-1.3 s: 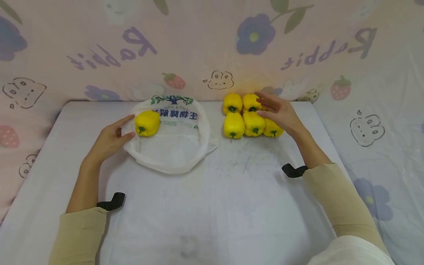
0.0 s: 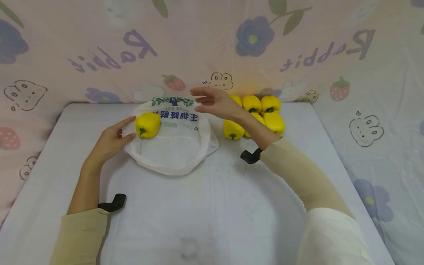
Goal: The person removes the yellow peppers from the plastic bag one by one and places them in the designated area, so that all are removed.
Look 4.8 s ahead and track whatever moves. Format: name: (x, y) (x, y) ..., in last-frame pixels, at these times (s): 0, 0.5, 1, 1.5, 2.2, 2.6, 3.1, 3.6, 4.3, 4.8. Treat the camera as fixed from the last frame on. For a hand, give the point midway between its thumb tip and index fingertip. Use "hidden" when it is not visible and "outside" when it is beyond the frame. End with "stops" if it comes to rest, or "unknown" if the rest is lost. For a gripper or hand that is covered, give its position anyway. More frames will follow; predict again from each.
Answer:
yellow bell pepper: (148, 125) (148, 125) (148, 125) (148, 125) (148, 125) (149, 123) (152, 120) (157, 117) (179, 119) (195, 121)
right hand: (194, 99) (175, 104) (164, 109) (155, 115) (150, 119) (151, 116) (153, 112) (159, 110) (181, 111) (197, 113)

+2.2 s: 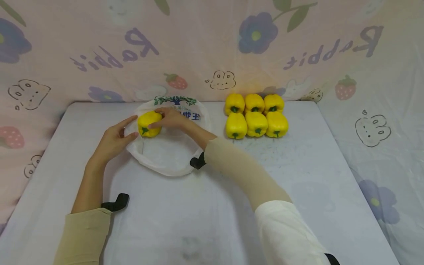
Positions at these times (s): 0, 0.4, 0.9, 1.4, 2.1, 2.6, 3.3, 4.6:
yellow bell pepper: (150, 124) (151, 122) (154, 119) (159, 116) (181, 118) (197, 120) (220, 127) (249, 146)
right hand: (152, 118) (153, 115) (155, 111) (160, 109) (182, 110) (199, 113) (223, 120) (254, 143)

